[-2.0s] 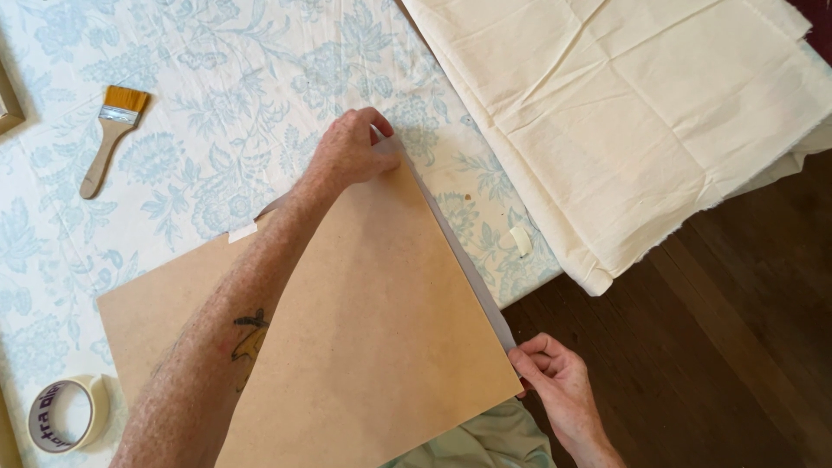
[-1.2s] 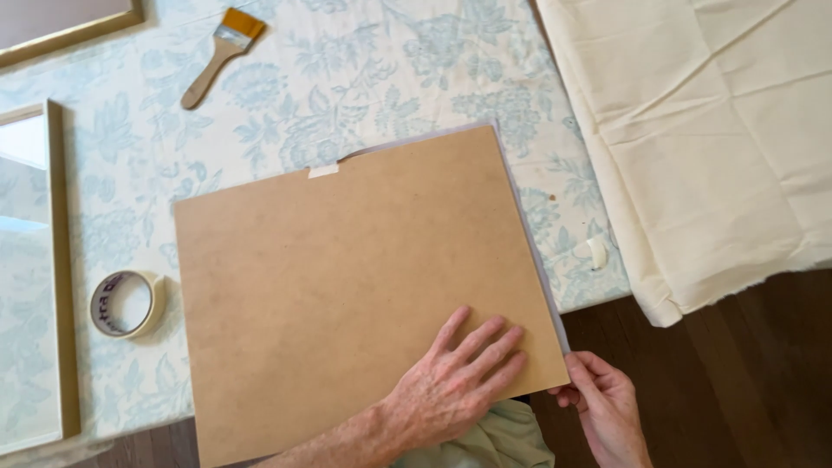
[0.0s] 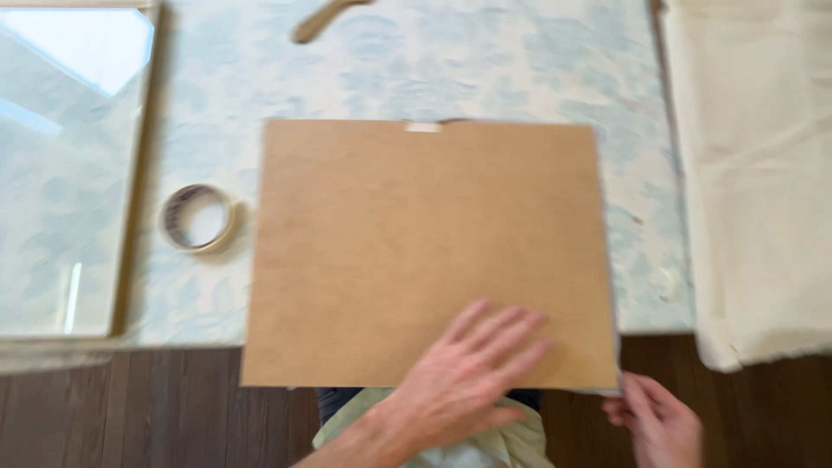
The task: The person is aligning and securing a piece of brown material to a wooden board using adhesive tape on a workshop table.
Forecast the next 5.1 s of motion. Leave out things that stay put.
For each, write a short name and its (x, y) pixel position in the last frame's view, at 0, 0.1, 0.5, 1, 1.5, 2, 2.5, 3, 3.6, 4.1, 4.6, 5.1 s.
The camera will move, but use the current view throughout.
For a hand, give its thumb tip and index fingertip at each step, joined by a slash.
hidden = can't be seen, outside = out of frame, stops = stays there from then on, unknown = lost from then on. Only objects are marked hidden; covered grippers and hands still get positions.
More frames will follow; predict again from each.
brown backing board: (432, 254) (408, 258) (408, 258) (383, 270) (382, 276) (377, 273) (377, 273) (382, 259) (396, 252) (410, 247) (420, 252) (437, 247)
white paper sheet: (614, 312) (608, 282) (491, 320) (377, 357) (368, 351) (317, 309) (323, 332) (320, 347) (322, 301) (325, 279) (317, 261) (310, 253)
left hand: (517, 425)/(552, 343) (404, 363)/(393, 311) (257, 369)/(282, 344) (281, 344)/(300, 346) (307, 346)/(319, 328) (257, 333)/(269, 319) (269, 343)/(271, 318) (269, 342)/(272, 318) (279, 341)/(267, 315) (292, 338)/(272, 311) (299, 342)/(274, 327) (302, 347)/(276, 332)
right hand: (626, 381)/(620, 374) (649, 365)/(644, 361) (453, 290)/(443, 248) (320, 378)/(282, 372) (304, 392)/(273, 388) (305, 389)/(284, 390) (249, 249)/(232, 240) (238, 306)/(257, 305) (250, 225)/(272, 226) (283, 138)/(282, 139) (286, 118)/(272, 129) (287, 98)/(262, 113)

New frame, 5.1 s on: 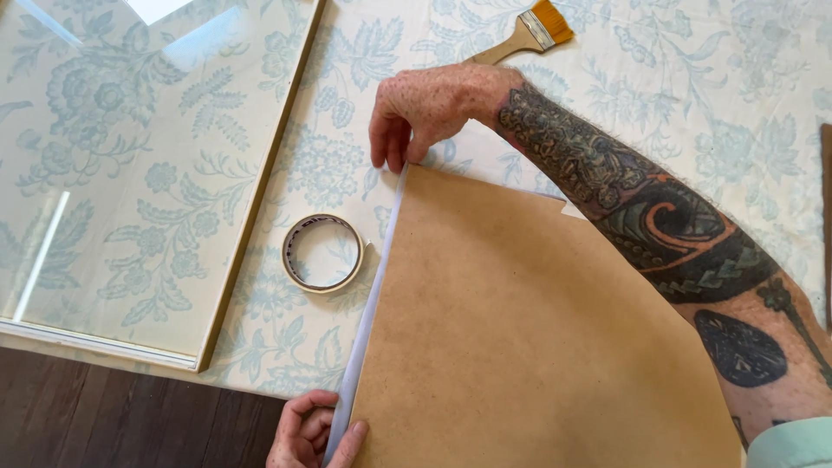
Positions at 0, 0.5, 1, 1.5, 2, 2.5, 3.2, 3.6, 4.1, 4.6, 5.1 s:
brown backing board: (546, 351) (556, 334) (565, 306) (563, 300) (567, 359) (564, 361) (589, 415) (554, 348) (551, 342) (554, 351) (556, 356)
white paper sheet: (370, 306) (371, 210) (371, 210) (371, 210) (371, 210) (371, 210) (371, 210) (371, 210) (320, 312) (320, 323) (326, 341)
left hand: (363, 425)/(334, 400) (368, 405)/(331, 386) (448, 273)/(446, 200) (444, 272)/(442, 200) (455, 341)/(455, 270) (464, 338)/(463, 269) outside outside/(434, 448) outside/(388, 454) outside/(367, 436) outside/(353, 467)
right hand: (415, 160)/(380, 169) (442, 153)/(430, 145) (485, 338)/(488, 250) (484, 330)/(486, 248) (562, 330)/(587, 258) (573, 326)/(603, 257) outside outside/(582, 453) outside outside outside

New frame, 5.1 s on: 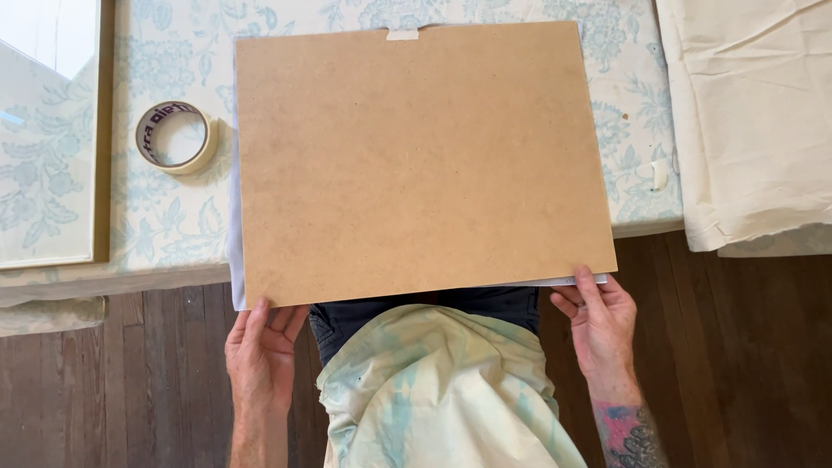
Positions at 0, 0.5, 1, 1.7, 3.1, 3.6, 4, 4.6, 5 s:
brown backing board: (419, 159) (418, 155) (425, 131) (426, 114) (424, 121) (422, 120) (426, 112) (427, 129) (427, 129)
white paper sheet: (237, 227) (233, 228) (243, 215) (248, 196) (252, 206) stops
small strip of masking tape: (659, 174) (659, 174) (659, 174) (659, 174) (659, 174) (659, 174) (659, 174) (692, 184) (459, 297)
left hand: (261, 302)/(267, 300) (258, 302)/(267, 293) (273, 278)/(286, 282) (277, 260)/(293, 269) (361, 263)/(359, 267) (354, 262)/(358, 260) (378, 258)/(374, 260) (441, 303)/(428, 300) (444, 298)/(453, 297)
right hand: (582, 274)/(578, 269) (594, 272)/(602, 275) (602, 241)/(618, 241) (608, 218)/(627, 226) (478, 239)/(483, 239) (477, 241)/(484, 240) (490, 248)/(491, 245) (671, 168)/(670, 172) (476, 295)/(468, 296)

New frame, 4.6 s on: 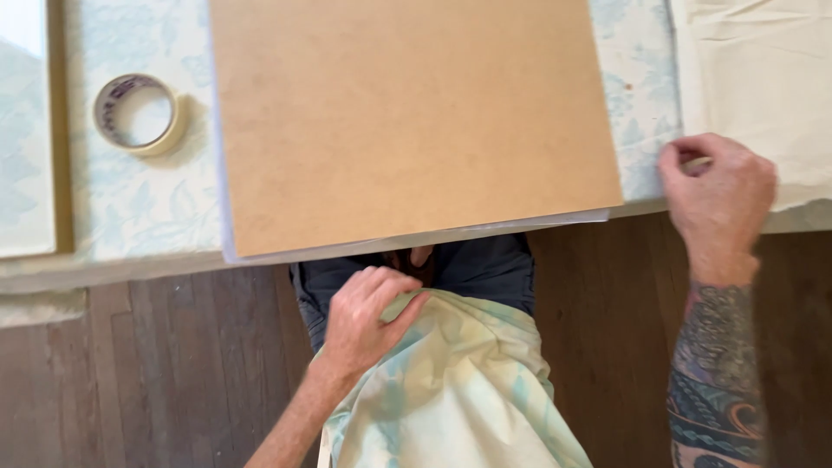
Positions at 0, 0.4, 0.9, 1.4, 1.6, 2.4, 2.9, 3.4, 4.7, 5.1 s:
small strip of masking tape: (693, 161) (443, 286) (421, 265) (422, 244) (423, 239) (427, 235) (426, 233) (427, 231) stops
left hand: (429, 292)/(415, 289) (432, 287)/(442, 284) (413, 270)/(414, 266) (407, 246)/(407, 239) (410, 246)/(410, 239) (418, 238)/(419, 233) (419, 236)/(423, 233) (420, 234)/(424, 231) (417, 228)/(424, 237) (417, 228)/(423, 237)
right hand: (671, 145)/(670, 149) (464, 283)/(456, 285) (453, 260)/(444, 251) (434, 248)/(433, 245) (437, 243)/(436, 242) (447, 237)/(443, 233) (448, 237)/(443, 233) (449, 236)/(443, 232) (450, 228)/(444, 234) (451, 227)/(447, 234)

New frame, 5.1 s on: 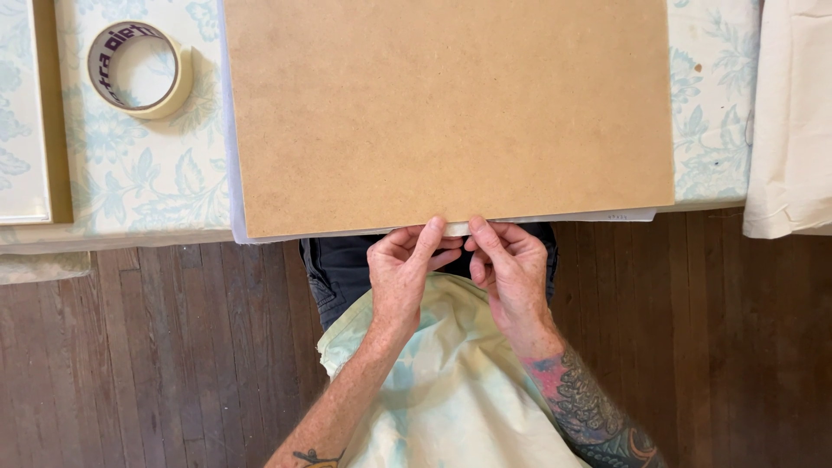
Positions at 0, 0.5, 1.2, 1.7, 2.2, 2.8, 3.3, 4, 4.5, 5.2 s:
small strip of masking tape: (456, 229) (458, 228) (462, 227) (465, 217) (465, 217) (465, 217) (442, 195) (449, 183) (446, 175) (450, 172)
left hand: (442, 221)/(448, 229) (447, 222)/(452, 227) (437, 225)/(444, 228) (374, 232)/(381, 218) (382, 237)/(381, 200) (414, 227)/(414, 207) (441, 212)/(440, 207) (443, 203)/(443, 208) stops
right hand: (478, 220)/(472, 226) (471, 221)/(468, 228) (487, 220)/(483, 226) (553, 226)/(548, 213) (546, 233)/(546, 200) (503, 218)/(503, 210) (464, 206)/(463, 204) (465, 203)/(468, 203) stops

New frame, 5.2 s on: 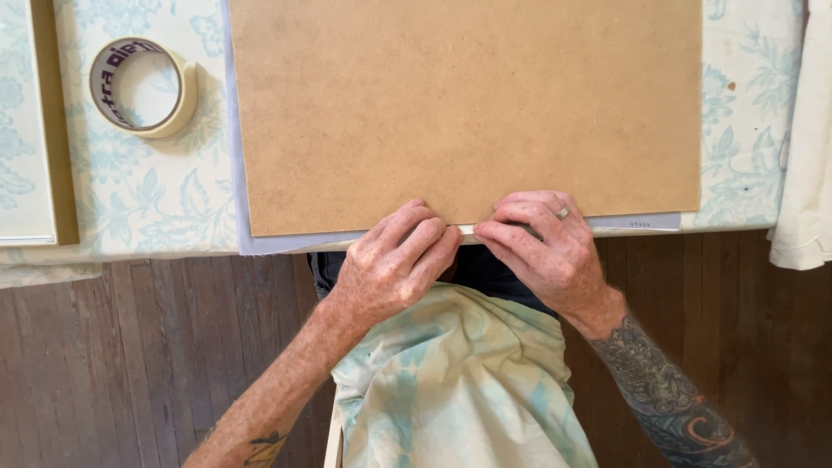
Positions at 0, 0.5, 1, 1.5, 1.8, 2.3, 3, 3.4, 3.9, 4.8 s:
small strip of masking tape: (465, 230) (462, 238) (468, 237) (467, 238) (470, 237) (470, 241) (473, 239) (468, 248) (466, 258) (465, 273)
left hand: (454, 230)/(449, 235) (456, 233)/(449, 238) (451, 228)/(454, 230) (450, 226)/(452, 228) (449, 227)/(449, 229) (451, 227)/(444, 234) (451, 224)/(441, 238) (454, 220)/(445, 225) (454, 200)/(441, 196) (422, 227)/(423, 222)

